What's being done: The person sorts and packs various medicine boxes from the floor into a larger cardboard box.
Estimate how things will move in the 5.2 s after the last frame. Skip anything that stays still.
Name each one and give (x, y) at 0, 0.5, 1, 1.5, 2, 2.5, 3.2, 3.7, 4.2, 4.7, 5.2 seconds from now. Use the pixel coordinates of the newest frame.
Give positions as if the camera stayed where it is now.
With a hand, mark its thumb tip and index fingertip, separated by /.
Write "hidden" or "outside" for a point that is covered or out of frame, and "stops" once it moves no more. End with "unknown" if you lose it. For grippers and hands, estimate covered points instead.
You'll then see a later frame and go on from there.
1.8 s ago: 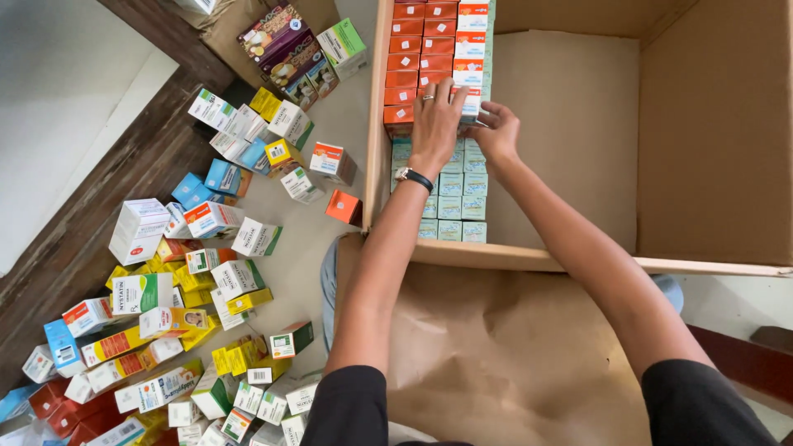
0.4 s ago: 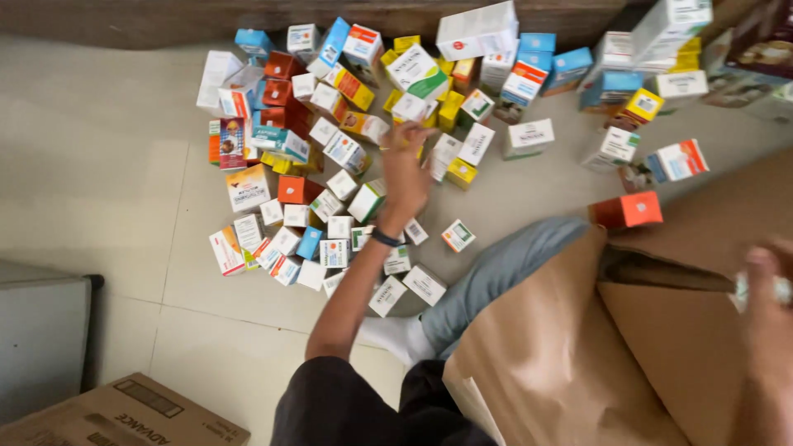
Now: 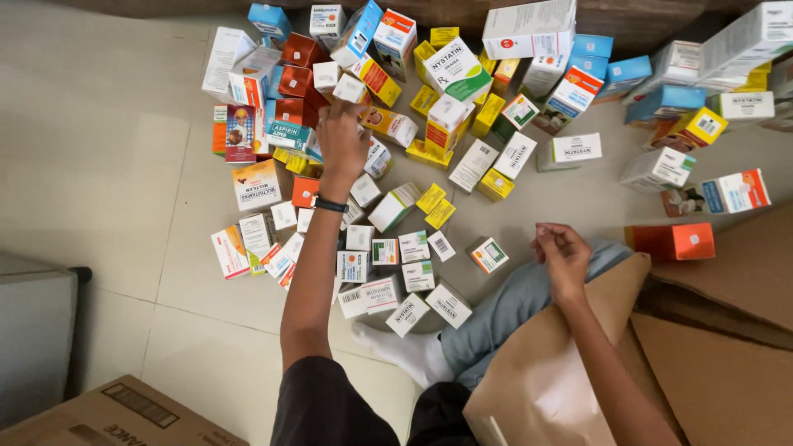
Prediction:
yellow Tiki-Tiki syrup box: (351, 90) (355, 94) (359, 99) (351, 81) (514, 221) (566, 219) (565, 209) (577, 196) (575, 194) (574, 191) (567, 191)
yellow Tiki-Tiki syrup box: (355, 133) (355, 133) (355, 133) (355, 133) (355, 133) (363, 129) (367, 110) (547, 214) (536, 203) stops
yellow Tiki-Tiki syrup box: (326, 77) (326, 77) (326, 77) (326, 77) (326, 77) (326, 77) (326, 77) (326, 77) (326, 77) (333, 75) (404, 133)
left hand: (366, 133)/(362, 105) (340, 121)/(354, 105) (360, 107)/(344, 78) (356, 98)/(337, 77) (521, 226)/(506, 201) (349, 128)/(350, 112) (361, 133)/(353, 98) (541, 231)/(534, 201) (430, 125)/(423, 107) (331, 87)/(323, 60) (380, 158)/(380, 119)
right hand: (542, 232)/(540, 227) (541, 241)/(539, 235) (541, 240)/(539, 235) (540, 240)/(538, 233) (499, 258)/(528, 215) (553, 225)/(580, 207) (560, 223)/(583, 196) (577, 214)/(603, 185) (575, 222)/(606, 190) (574, 221)/(605, 193) (570, 222)/(599, 193)

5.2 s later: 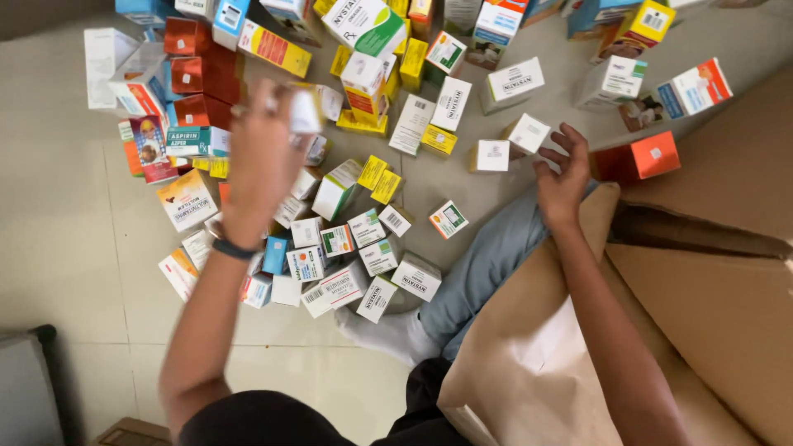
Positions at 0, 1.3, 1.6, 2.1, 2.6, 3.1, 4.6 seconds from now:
yellow Tiki-Tiki syrup box: (305, 110) (486, 199) stops
yellow Tiki-Tiki syrup box with barcode end: (275, 48) (302, 55) (274, 51) (298, 67) (606, 138) (582, 125) (564, 143)
large white and green Nystatin box: (364, 24) (364, 24) (364, 24) (364, 24) (364, 24) outside (274, 63)
light blue medicine box: (230, 17) (254, 8) (249, 17) stops
left hand: (306, 139)/(291, 93) (283, 44)/(280, 32) (293, 71)/(290, 52) (316, 94)/(287, 53) (470, 70)/(450, 19) (363, 20)/outside (306, 121)/(315, 90)
right hand: (538, 164)/(564, 126) (543, 164)/(557, 131) (540, 164)/(556, 131) (551, 159)/(581, 123) (570, 154)/(616, 118) (566, 138)/(602, 103) (599, 273)/(660, 227)

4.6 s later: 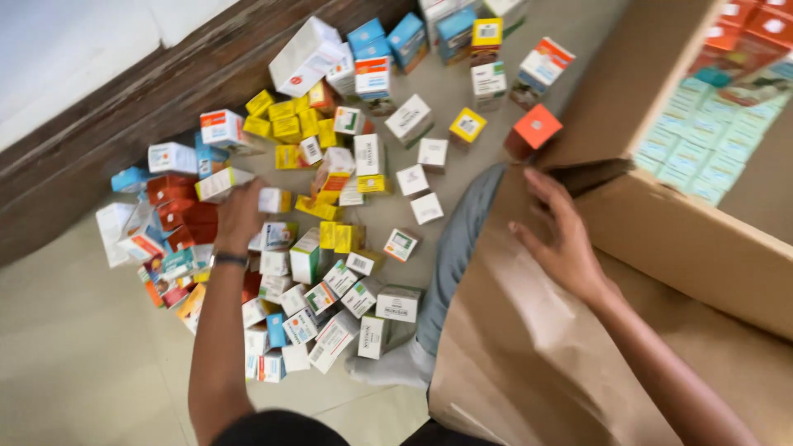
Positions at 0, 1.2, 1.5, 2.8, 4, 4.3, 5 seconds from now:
yellow Tiki-Tiki syrup box: (332, 173) (604, 296) (594, 294) (603, 319) (669, 369) (675, 374) (677, 349)
left hand: (266, 215)/(263, 190) (693, 336)/(684, 257) (683, 346)/(675, 300) (694, 405)/(707, 306) (740, 415)/(776, 401) (740, 407)/(750, 398) (729, 419)/(769, 383)
right hand: (512, 229)/(528, 171) (704, 383)/(740, 311) (720, 364)/(712, 302) (677, 365)/(658, 328) (749, 389)/(732, 357) (758, 397)/(740, 363) (753, 375)/(732, 338)

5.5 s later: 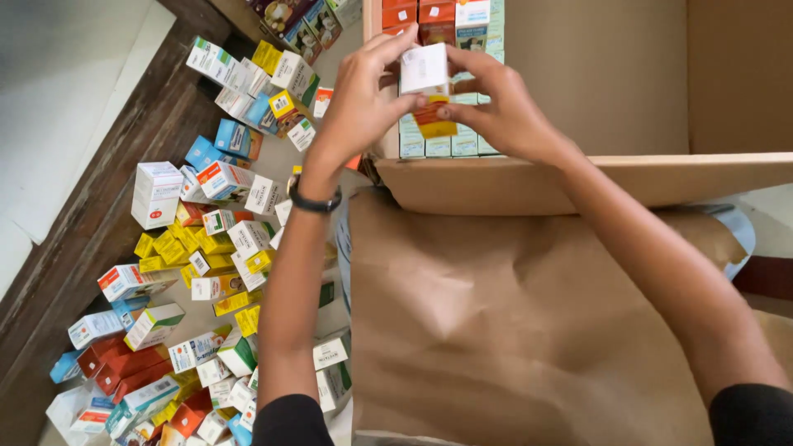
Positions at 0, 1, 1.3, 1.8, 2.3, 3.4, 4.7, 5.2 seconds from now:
yellow Tiki-Tiki syrup box: (428, 87) (432, 61) (428, 67) (412, 81) (386, 66) (382, 86) stops
yellow Tiki-Tiki syrup box: hidden hidden hidden hidden hidden (266, 314) (347, 290) (343, 279)
left hand: (426, 91)/(418, 25) (435, 83)/(433, 19) (416, 70)/(416, 41) (395, 66)/(397, 62) (398, 64)/(379, 44) (264, 294)/(235, 286) (314, 270)/(333, 228) (300, 287)/(332, 230)
right hand: (444, 103)/(442, 44) (437, 86)/(443, 49) (452, 82)/(446, 46) (455, 94)/(448, 67) (449, 87)/(446, 61) (330, 339)/(296, 267) (386, 339)/(385, 271) (399, 282)/(375, 313)

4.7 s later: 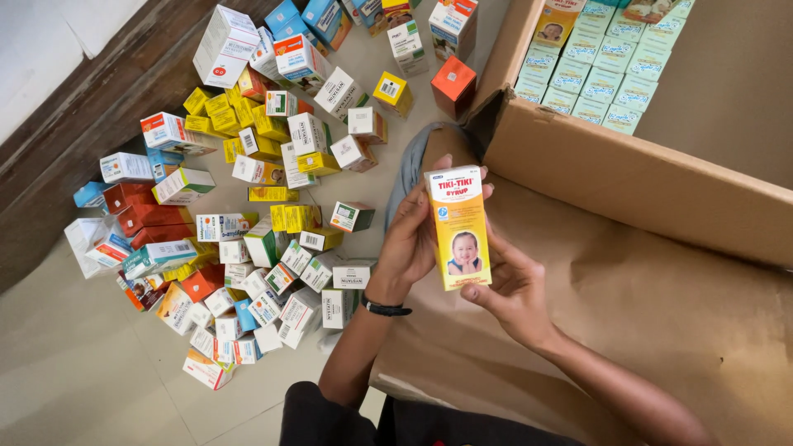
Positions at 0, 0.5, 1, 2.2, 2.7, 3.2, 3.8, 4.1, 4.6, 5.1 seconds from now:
yellow Tiki-Tiki syrup box: (458, 228) (462, 216) (457, 220) (488, 218) outside outside outside outside outside outside
left hand: (425, 195)/(451, 158) (408, 207)/(444, 160) (429, 204)/(433, 171) (480, 219)/(474, 158) outside outside outside outside (323, 76)/(313, 60) (371, 105)/(373, 76)
right hand: (465, 290)/(480, 223) (496, 239)/(468, 261) (510, 242)/(463, 230) (493, 264)/(493, 228) (640, 22)/outside (627, 22)/outside (619, 45)/(625, 6) (626, 46)/(624, 34) (621, 24)/(624, 1) (429, 255)/(420, 239)

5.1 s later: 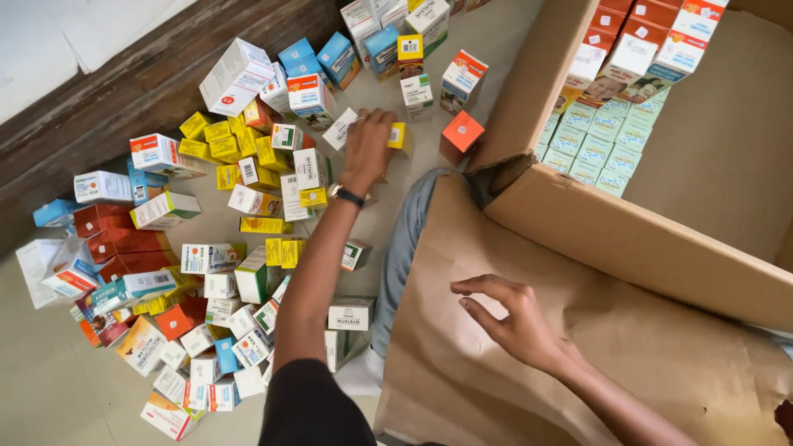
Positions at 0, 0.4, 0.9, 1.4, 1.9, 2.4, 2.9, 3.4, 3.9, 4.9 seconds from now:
yellow Tiki-Tiki syrup box with barcode end: (398, 136) (394, 195) (484, 270) (497, 280) (499, 285) (499, 286) (512, 278) (514, 279) (513, 283) (537, 247)
left hand: (391, 148)/(395, 122) (370, 224)/(363, 208) (515, 329)/(494, 278) (521, 345)/(485, 254) (518, 347)/(486, 257) (520, 349)/(486, 258) (520, 344)/(501, 265) (517, 336)/(521, 283) (523, 347)/(517, 282) (577, 285)/(552, 210)
right hand: (462, 304)/(452, 288) (482, 274)/(484, 231) (517, 272)/(535, 212) (538, 276)/(544, 229) (540, 279)/(545, 233) (541, 280)/(544, 236) (556, 272)/(565, 224) (542, 260)/(507, 243) (533, 262)/(489, 256) (590, 254)/(584, 248)

